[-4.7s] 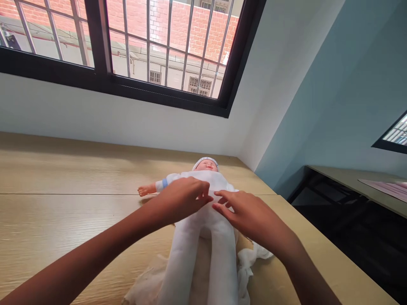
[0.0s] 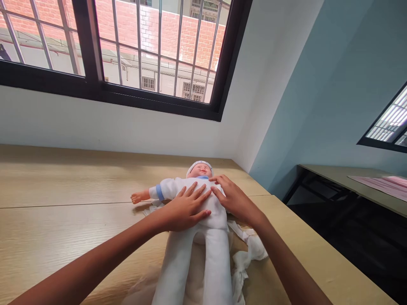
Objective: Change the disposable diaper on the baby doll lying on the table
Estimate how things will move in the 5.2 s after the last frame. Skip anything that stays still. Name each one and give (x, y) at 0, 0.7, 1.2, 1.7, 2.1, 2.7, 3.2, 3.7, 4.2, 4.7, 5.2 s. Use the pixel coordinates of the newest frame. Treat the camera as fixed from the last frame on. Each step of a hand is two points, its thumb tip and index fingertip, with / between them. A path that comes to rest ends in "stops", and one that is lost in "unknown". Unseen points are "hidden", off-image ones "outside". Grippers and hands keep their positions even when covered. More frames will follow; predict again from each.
left hand: (211, 212)/(212, 192) (210, 254)/(221, 278) (200, 194)/(204, 183) (204, 201)/(209, 190) (203, 217)/(210, 202) (202, 227)/(206, 202) (199, 207)/(188, 191) (205, 227)/(202, 191) (201, 212)/(188, 198) (205, 223)/(195, 203) (204, 225)/(192, 204)
right hand: (212, 187)/(207, 184) (187, 208)/(179, 198) (178, 268)/(174, 223) (182, 288)/(174, 241) (214, 201)/(210, 190) (206, 205)/(214, 192) (207, 224)/(220, 204) (215, 233)/(225, 200) (213, 234)/(228, 202) (217, 234)/(230, 206) (215, 234)/(225, 204)

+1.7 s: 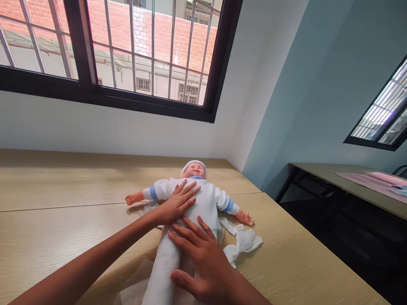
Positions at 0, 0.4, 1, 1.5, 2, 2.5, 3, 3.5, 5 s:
left hand: (196, 200)/(201, 189) (194, 214)/(201, 200) (194, 224)/(198, 201) (190, 205)/(181, 190) (196, 223)/(193, 190) (192, 210)/(181, 197) (196, 218)/(188, 202) (195, 221)/(185, 203) (195, 220)/(196, 209)
right hand: (174, 278)/(167, 236) (204, 198)/(201, 189) (198, 203)/(207, 191) (198, 220)/(212, 202) (206, 228)/(216, 198) (204, 230)/(219, 200) (207, 229)/(221, 204) (206, 230)/(217, 202) (206, 220)/(212, 204)

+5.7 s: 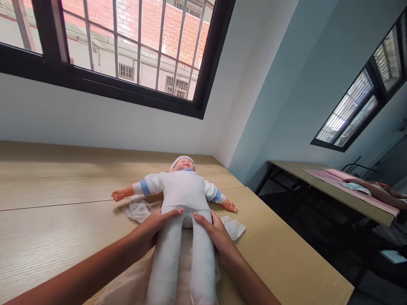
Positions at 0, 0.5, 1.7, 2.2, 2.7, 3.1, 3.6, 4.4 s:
white disposable diaper: (186, 254) (186, 254) (186, 254) (192, 261) (194, 237) (200, 222) (197, 202) (191, 207)
left hand: (184, 215)/(188, 211) (195, 229)/(201, 211) (157, 302)/outside outside (156, 264)/(165, 264) (176, 231)/(186, 229) (180, 185)/(181, 191) (160, 170)/(160, 174)
right hand: (196, 213)/(196, 210) (224, 218)/(223, 214) (222, 288)/(190, 271) (213, 265)/(206, 257) (218, 234)/(212, 230) (221, 222)/(213, 213) (216, 197)/(215, 202) (230, 195)/(232, 193)

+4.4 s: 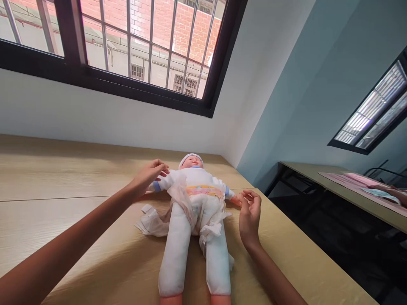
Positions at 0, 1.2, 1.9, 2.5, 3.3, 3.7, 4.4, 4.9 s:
white disposable diaper: (200, 205) (195, 207) (200, 207) (197, 205) (195, 204) (190, 203) stops
left hand: (170, 168)/(170, 171) (174, 192)/(174, 201) (201, 241)/(220, 214) (191, 239)/(217, 221) (237, 212)/(235, 211) (220, 199)/(222, 200) (234, 199)/(233, 198) (237, 218)/(231, 204)
right hand: (240, 195)/(242, 193) (213, 207)/(209, 195) (220, 251)/(211, 239) (230, 212)/(233, 215) (237, 199)/(236, 202) (234, 202)/(233, 198) (241, 197)/(240, 192) (242, 199)/(243, 193)

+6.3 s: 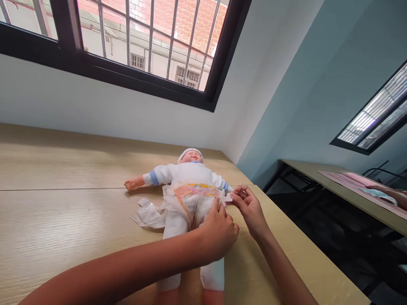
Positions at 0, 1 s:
right hand: (231, 193)/(236, 193) (207, 188)/(210, 185)

